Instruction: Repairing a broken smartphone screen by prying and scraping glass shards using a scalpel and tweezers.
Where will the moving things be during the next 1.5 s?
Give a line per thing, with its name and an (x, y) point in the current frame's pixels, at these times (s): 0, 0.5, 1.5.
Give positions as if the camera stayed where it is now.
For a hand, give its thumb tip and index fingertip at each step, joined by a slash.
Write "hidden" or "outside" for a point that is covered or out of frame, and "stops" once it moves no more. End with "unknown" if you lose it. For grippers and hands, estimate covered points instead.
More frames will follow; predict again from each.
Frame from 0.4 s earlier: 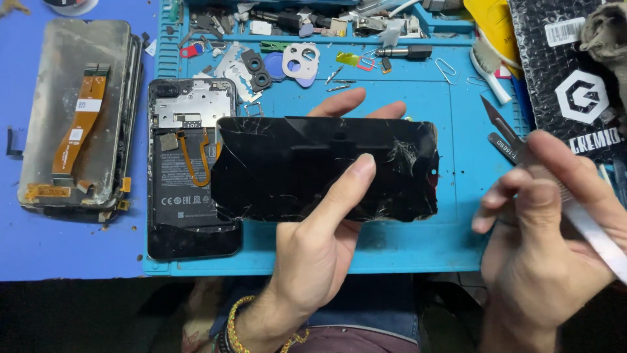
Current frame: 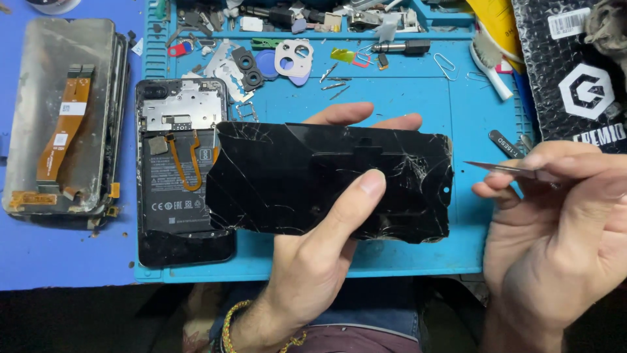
metal scalpel: (544, 175) (550, 183) (549, 186)
left hand: (375, 174)/(369, 112) (387, 175)/(380, 118) (387, 177)/(373, 129)
right hand: (611, 175)/(557, 169) (525, 175)/(557, 166) (518, 177)/(551, 171)

